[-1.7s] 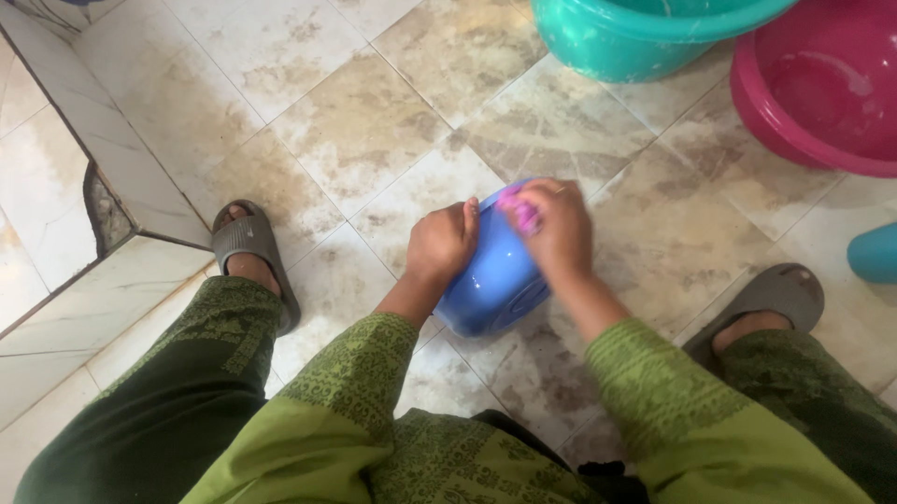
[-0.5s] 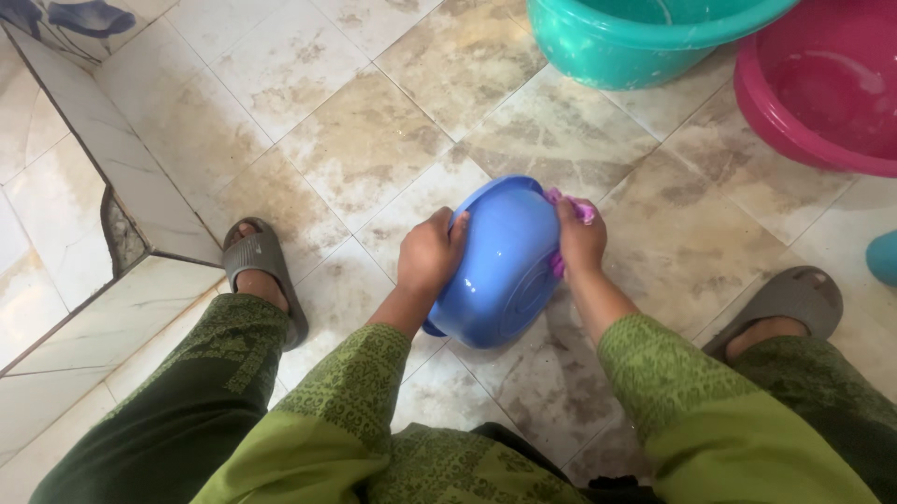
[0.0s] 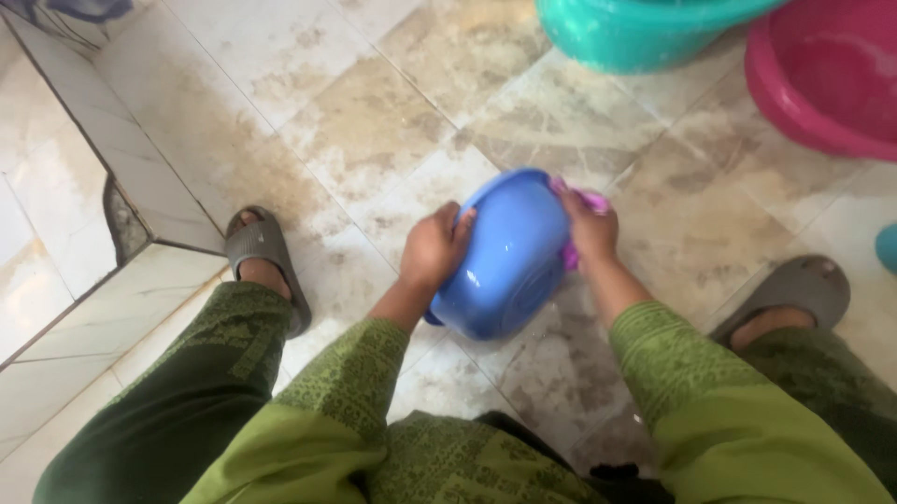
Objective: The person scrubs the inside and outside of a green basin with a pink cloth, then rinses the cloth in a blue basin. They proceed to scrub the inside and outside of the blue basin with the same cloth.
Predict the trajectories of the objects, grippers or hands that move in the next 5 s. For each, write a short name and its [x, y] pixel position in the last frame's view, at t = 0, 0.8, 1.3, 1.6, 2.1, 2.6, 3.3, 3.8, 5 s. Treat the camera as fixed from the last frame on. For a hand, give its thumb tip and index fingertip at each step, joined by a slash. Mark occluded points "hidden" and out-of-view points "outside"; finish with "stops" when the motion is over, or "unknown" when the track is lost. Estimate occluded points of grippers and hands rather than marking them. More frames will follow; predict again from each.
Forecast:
blue plastic basin: [502, 255] [502, 269] [472, 284] [486, 285] [474, 287] [473, 288] [486, 269] [480, 260] [479, 253]
pink cloth: [582, 221] [583, 261] [492, 245] [536, 213] [502, 228] [505, 224] [558, 214] [720, 209] [721, 145]
left hand: [471, 210]/[457, 225] [474, 237]/[462, 250] [467, 209]/[457, 233] [476, 214]/[469, 232] [469, 211]/[465, 229] [466, 213]/[459, 233] [446, 207]/[444, 227] [457, 201]/[436, 217] [454, 197]/[434, 217]
right hand: [560, 189]/[563, 198] [582, 220]/[575, 225] [485, 245]/[489, 232] [520, 206]/[525, 203] [493, 223]/[505, 213] [492, 221]/[504, 215] [540, 203]/[542, 205] [768, 162]/[752, 180] [738, 120]/[712, 112]

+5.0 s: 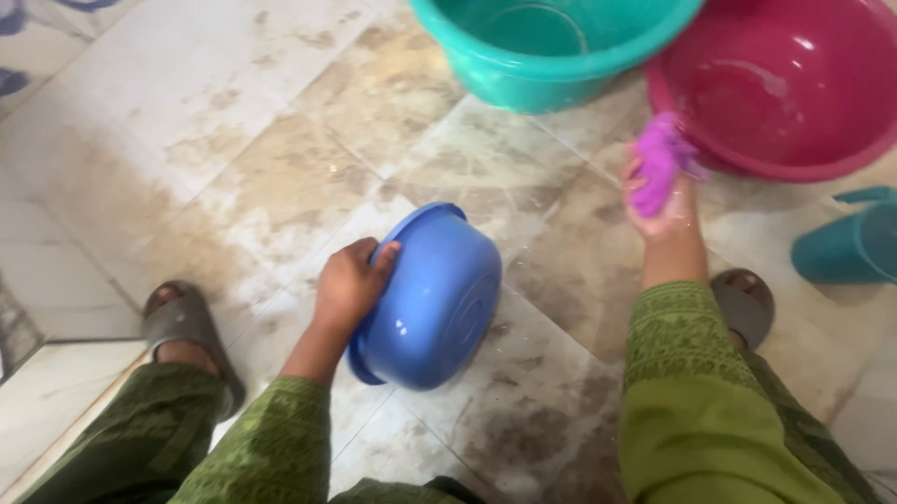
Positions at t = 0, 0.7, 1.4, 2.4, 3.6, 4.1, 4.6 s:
blue plastic basin: [428, 297] [415, 296] [477, 254] [489, 260] [491, 261] [495, 259] [484, 279]
pink cloth: [659, 164] [405, 287] [422, 259] [513, 210] [537, 223] [444, 216] [482, 209]
left hand: [395, 243]/[378, 263] [351, 253]/[353, 279] [371, 254]/[400, 252] [386, 245]/[413, 247] [388, 245]/[413, 245] [388, 244]/[414, 246] [421, 251]/[437, 259]
right hand: [671, 139]/[647, 132] [400, 287]/[408, 265] [435, 285]/[408, 276] [522, 153]/[528, 161] [545, 157]/[543, 182] [441, 246]/[433, 208] [476, 204]/[476, 198]

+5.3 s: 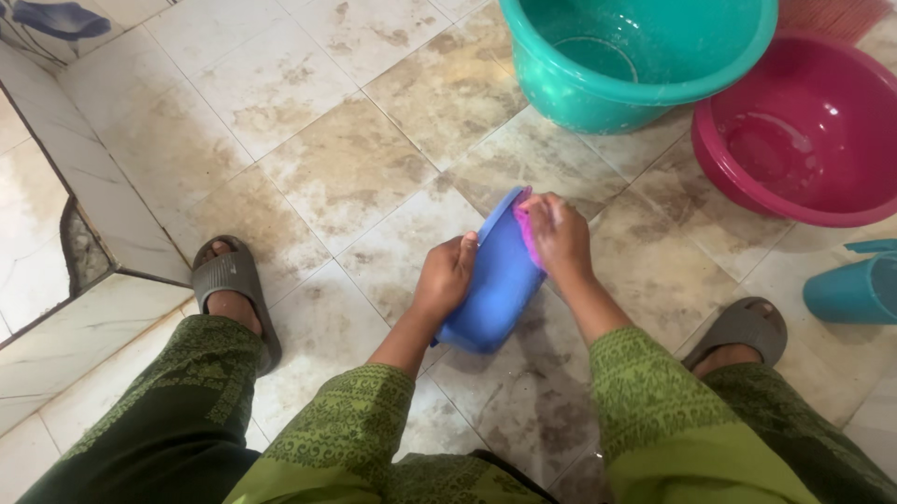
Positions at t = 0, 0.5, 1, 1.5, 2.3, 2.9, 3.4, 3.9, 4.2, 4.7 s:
blue plastic basin: [495, 277] [475, 268] [464, 261] [453, 235] [459, 248] [455, 251] [459, 251] [443, 284] [454, 289] [448, 284]
pink cloth: [527, 227] [484, 234] [446, 255] [416, 251] [495, 210] [449, 245] [457, 234] [457, 247] [462, 266] [486, 248]
left hand: [473, 233]/[472, 258] [467, 237]/[464, 256] [434, 224]/[441, 244] [417, 181]/[414, 207] [433, 195]/[432, 216] [425, 197]/[431, 219] [435, 200]/[437, 225] [412, 219]/[412, 247] [431, 223]/[426, 252] [420, 220]/[419, 251]
right hand: [515, 207]/[518, 209] [478, 238]/[482, 233] [436, 262]/[442, 255] [408, 296]/[417, 288] [471, 182]/[474, 182] [443, 235]/[440, 218] [454, 240]/[455, 223] [453, 199]/[456, 208] [452, 214]/[462, 219] [483, 202]/[486, 200]

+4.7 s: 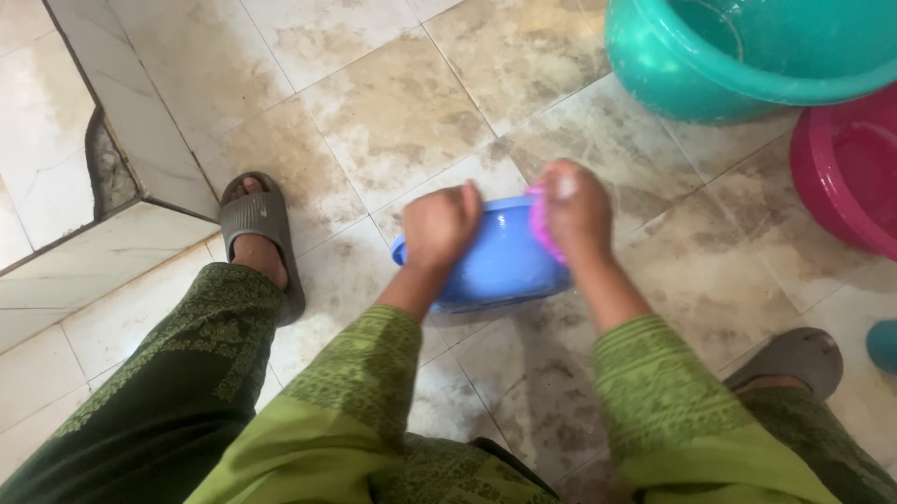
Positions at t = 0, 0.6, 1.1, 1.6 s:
blue plastic basin: [493, 256] [514, 255] [511, 265] [529, 268]
pink cloth: [541, 224] [565, 225] [534, 237] [570, 231]
left hand: [477, 182]/[468, 214] [511, 180]/[494, 214] [513, 183]/[496, 216] [522, 187]/[503, 219]
right hand: [549, 173]/[552, 170] [577, 176]/[572, 184] [541, 193]/[542, 190] [581, 187]/[574, 198]

